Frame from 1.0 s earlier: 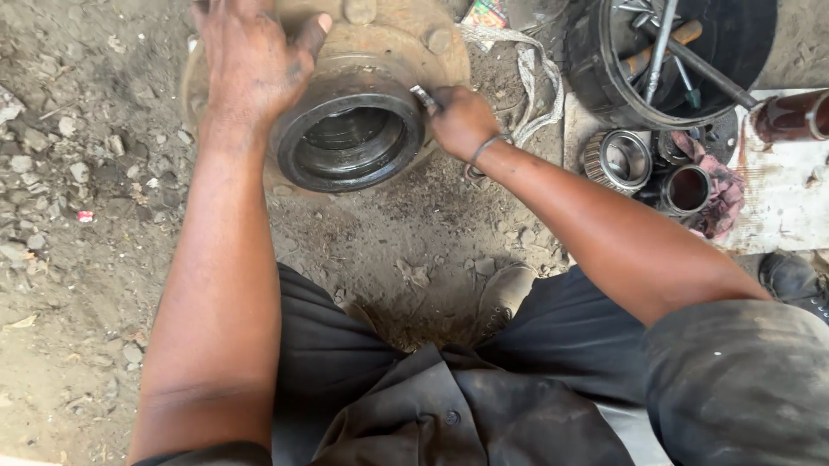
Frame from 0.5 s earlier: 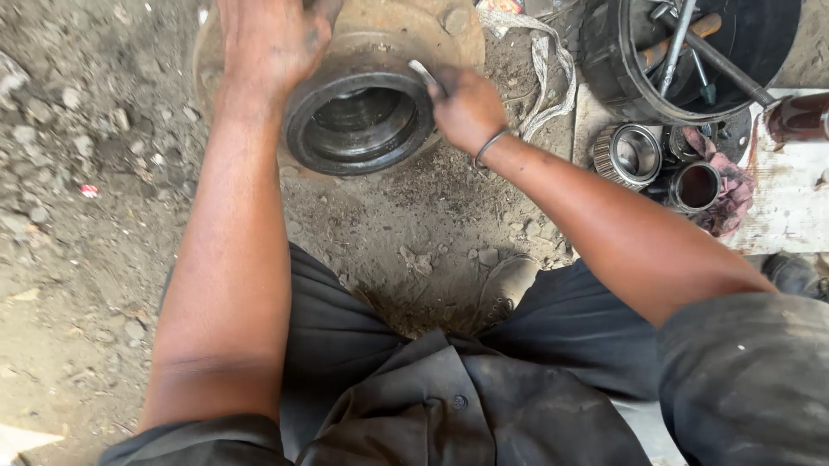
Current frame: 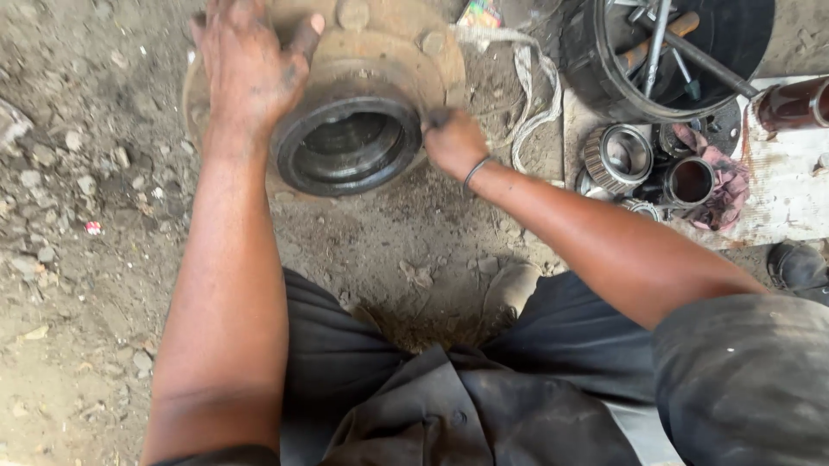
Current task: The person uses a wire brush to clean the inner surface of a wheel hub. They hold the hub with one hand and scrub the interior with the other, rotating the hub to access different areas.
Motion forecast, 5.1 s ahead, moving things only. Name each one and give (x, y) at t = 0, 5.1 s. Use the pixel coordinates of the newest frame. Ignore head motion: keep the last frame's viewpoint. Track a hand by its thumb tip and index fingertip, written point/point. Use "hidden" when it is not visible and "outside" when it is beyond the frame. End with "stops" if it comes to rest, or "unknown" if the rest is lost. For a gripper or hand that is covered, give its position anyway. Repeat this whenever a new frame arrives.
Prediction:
small flat metal scraping tool: (426, 126) (454, 128)
right hand: (427, 122)/(426, 125) (456, 132)/(458, 136)

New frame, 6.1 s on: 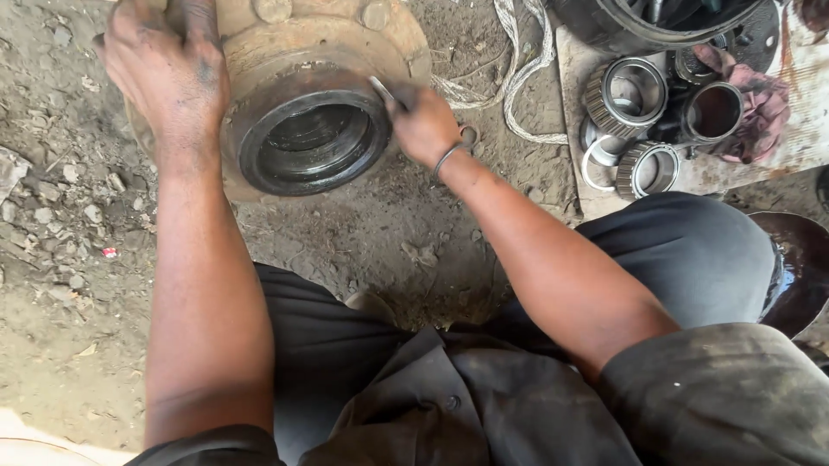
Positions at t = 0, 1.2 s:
small flat metal scraping tool: (385, 93) (383, 70)
left hand: (191, 10)/(173, 15) (217, 0)/outside
right hand: (387, 101)/(386, 88) (396, 80)/(400, 92)

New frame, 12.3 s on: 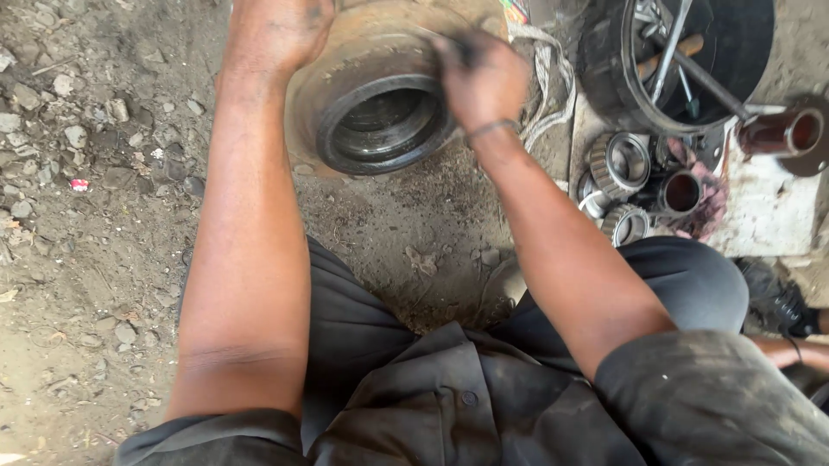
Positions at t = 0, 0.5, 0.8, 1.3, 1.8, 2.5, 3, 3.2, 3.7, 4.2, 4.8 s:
small flat metal scraping tool: (438, 40) (448, 37) (406, 37) (449, 39) (463, 50) (445, 40) (450, 38) (442, 11) (465, 39) (451, 33) (462, 50)
left hand: (315, 0)/(319, 4) outside outside outside outside outside outside outside outside outside outside
right hand: (438, 39)/(450, 38) (442, 35)/(453, 31) (406, 35)/(417, 36) (427, 35)/(444, 29) (457, 47)/(470, 48) (455, 53)/(463, 64) (454, 40)/(459, 61) (459, 33)/(463, 59) (466, 42)/(469, 68) (459, 38)/(471, 58) (460, 50)/(470, 67)

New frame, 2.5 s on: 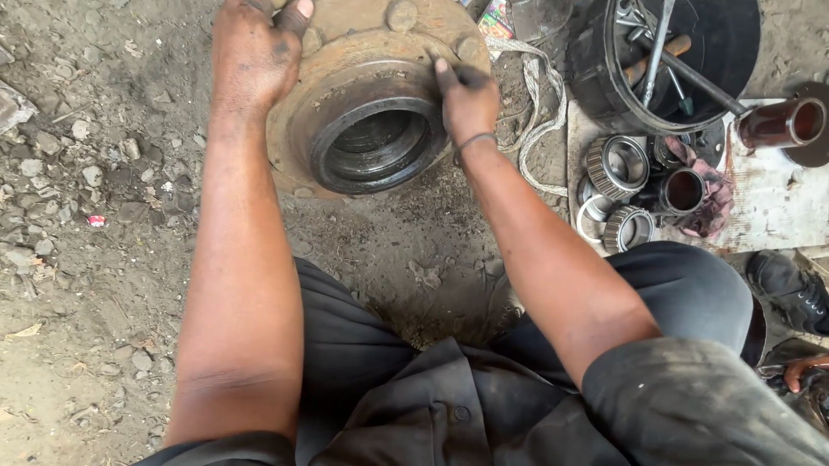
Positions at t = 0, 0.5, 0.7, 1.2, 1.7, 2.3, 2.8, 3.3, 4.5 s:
small flat metal scraping tool: (437, 60) (440, 57) (430, 33) (455, 57) (441, 53) (453, 67) (435, 62) (453, 60) (429, 84)
right hand: (447, 70)/(456, 80) (444, 59)/(451, 78) (449, 52)/(455, 76) (456, 60)/(462, 84) (449, 56)/(462, 74) (451, 67)/(462, 83) (449, 71)/(458, 85) (461, 62)/(475, 86) (443, 93)/(454, 105)

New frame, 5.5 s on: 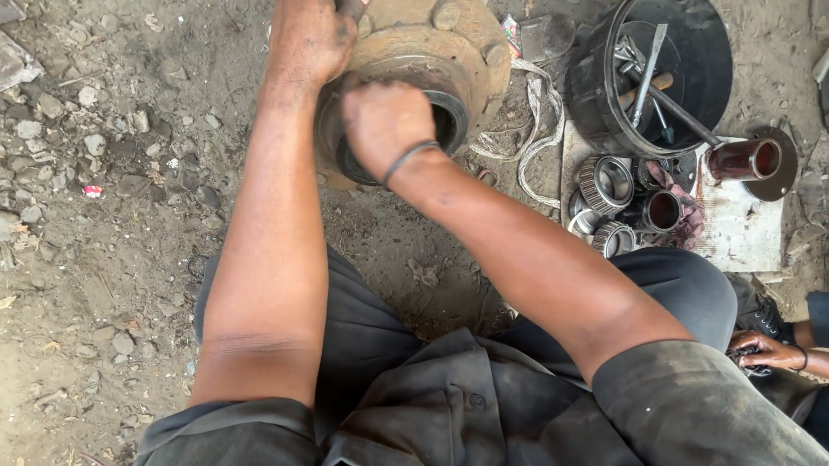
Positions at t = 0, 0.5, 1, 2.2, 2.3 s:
small flat metal scraping tool: (464, 90) (481, 89) (475, 139) (469, 138) (463, 107)
left hand: (348, 7)/outside outside outside outside outside
right hand: (365, 100)/(371, 98) (481, 92)/(493, 93) (470, 132)/(486, 144) (471, 135)/(476, 139) (459, 106)/(470, 112)

